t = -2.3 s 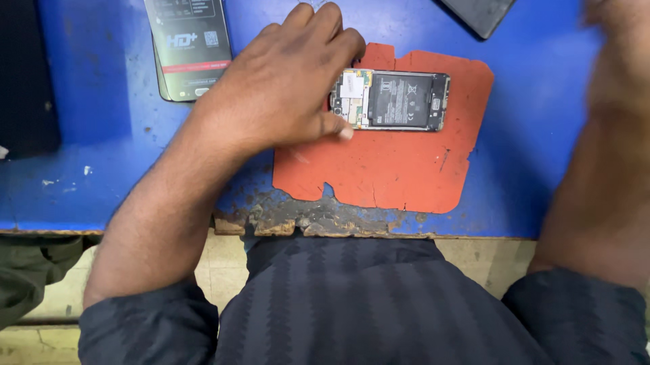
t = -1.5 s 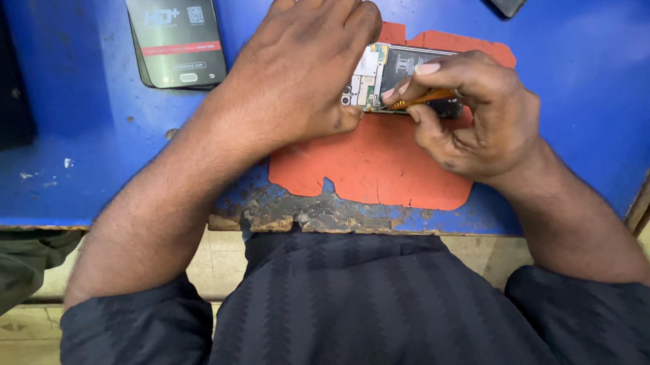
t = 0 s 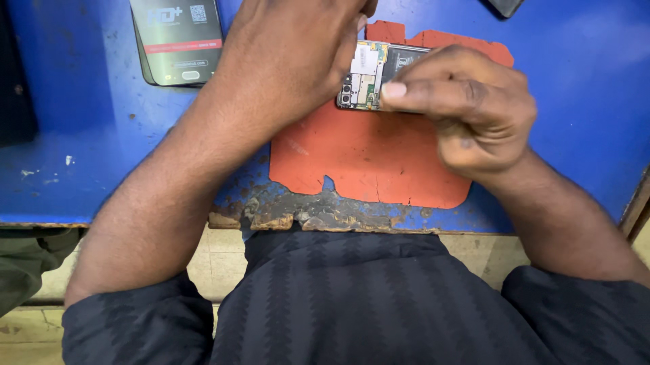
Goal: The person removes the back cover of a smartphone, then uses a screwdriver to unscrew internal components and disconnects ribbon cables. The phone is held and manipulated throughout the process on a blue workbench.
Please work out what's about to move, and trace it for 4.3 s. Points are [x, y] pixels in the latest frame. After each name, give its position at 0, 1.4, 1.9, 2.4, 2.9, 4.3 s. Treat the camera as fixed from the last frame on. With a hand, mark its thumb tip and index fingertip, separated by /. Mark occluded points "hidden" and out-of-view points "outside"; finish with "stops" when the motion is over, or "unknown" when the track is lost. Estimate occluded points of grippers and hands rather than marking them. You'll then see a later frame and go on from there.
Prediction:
gold precision screwdriver: hidden [462, 49] [435, 45] [406, 57] hidden [399, 55]
left hand: [337, 23]/[354, 10] [367, 54]/[366, 45] [358, 48]/[352, 42] [360, 50]/[351, 45] [357, 52]/[358, 45] [343, 46]/[359, 40]
right hand: [431, 111]/[394, 95] [460, 52]/[486, 15] [425, 44]/[443, 8] [408, 54]/[414, 34] [425, 54]/[392, 37] [421, 38]/[404, 15]

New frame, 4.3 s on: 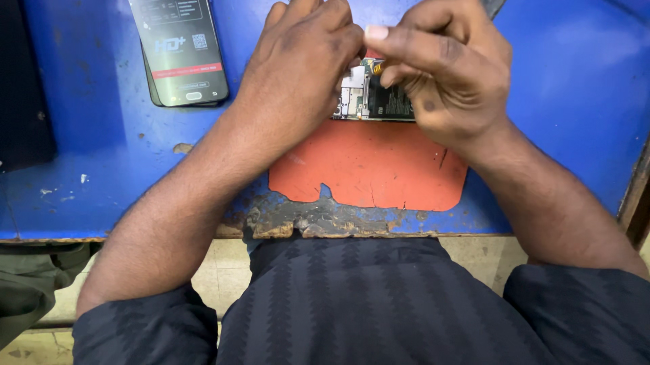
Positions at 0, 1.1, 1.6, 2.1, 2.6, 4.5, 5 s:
gold precision screwdriver: [380, 69] [430, 81] [437, 142] [429, 144] [430, 144] hidden hidden
thin silver metal bracket: [366, 94] [366, 94] [366, 94] [362, 100] [371, 109] outside outside
left hand: [330, 64]/[345, 57] [355, 67]/[353, 63] [352, 87]/[355, 80] [352, 92]/[358, 81] [347, 94]/[350, 89] unknown
right hand: [400, 53]/[379, 34] [416, 72]/[394, 54] [415, 124]/[378, 90] [408, 124]/[370, 93] [408, 127]/[372, 99] outside outside

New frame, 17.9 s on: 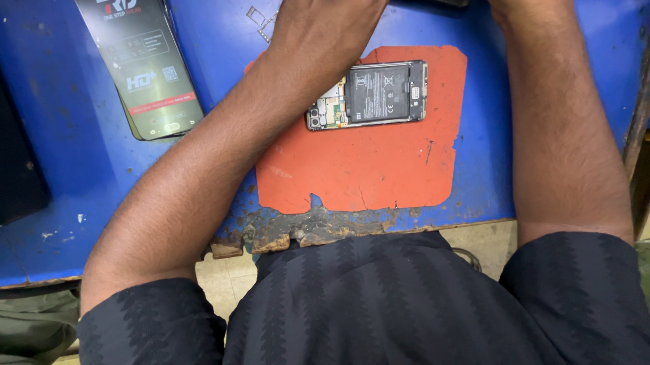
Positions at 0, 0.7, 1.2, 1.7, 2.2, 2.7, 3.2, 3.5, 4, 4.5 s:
opened smartphone with exposed battery: [366, 95] [366, 95] [366, 95] [366, 95] [377, 120] [389, 125] [396, 117] [395, 118] [389, 121] [385, 122]
gold precision screwdriver: hidden hidden hidden hidden [461, 69] [415, 116] [401, 130] [395, 130] [388, 116] [344, 133]

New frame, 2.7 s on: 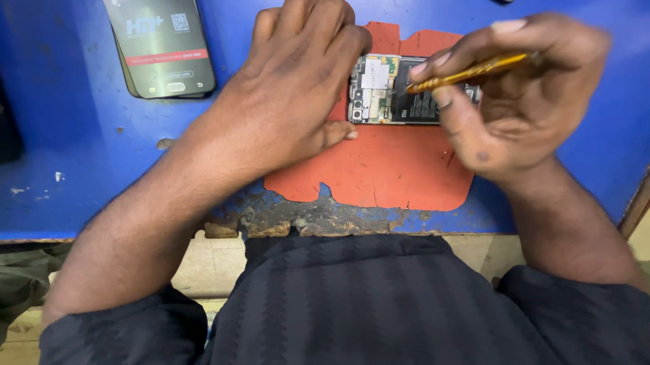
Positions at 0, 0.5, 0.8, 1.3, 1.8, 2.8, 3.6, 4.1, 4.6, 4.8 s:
opened smartphone with exposed battery: [414, 91] [425, 83] [424, 84] [420, 85] [417, 84] [419, 87] [418, 84] [417, 87] [409, 89] [411, 88]
gold precision screwdriver: [469, 73] [450, 86] [442, 87] [436, 70] [391, 81] hidden hidden [409, 59] [393, 75] [405, 72]
left hand: [347, 135]/[359, 48] [355, 121]/[373, 27] [366, 124]/[375, 36] [374, 126]/[377, 41] [373, 123]/[373, 40] [370, 118]/[374, 37] [367, 115]/[374, 33] [354, 95]/[357, 40] [352, 70]/[353, 50] [357, 79]/[355, 58]
right hand: [449, 88]/[502, 40] [439, 89]/[485, 53] [438, 93]/[474, 56] [430, 73]/[471, 37] [386, 108]/[400, 72] [421, 51]/[391, 56] [438, 46]/[406, 40] [425, 43]/[405, 39] [405, 49]/[394, 37] [424, 52]/[415, 44]

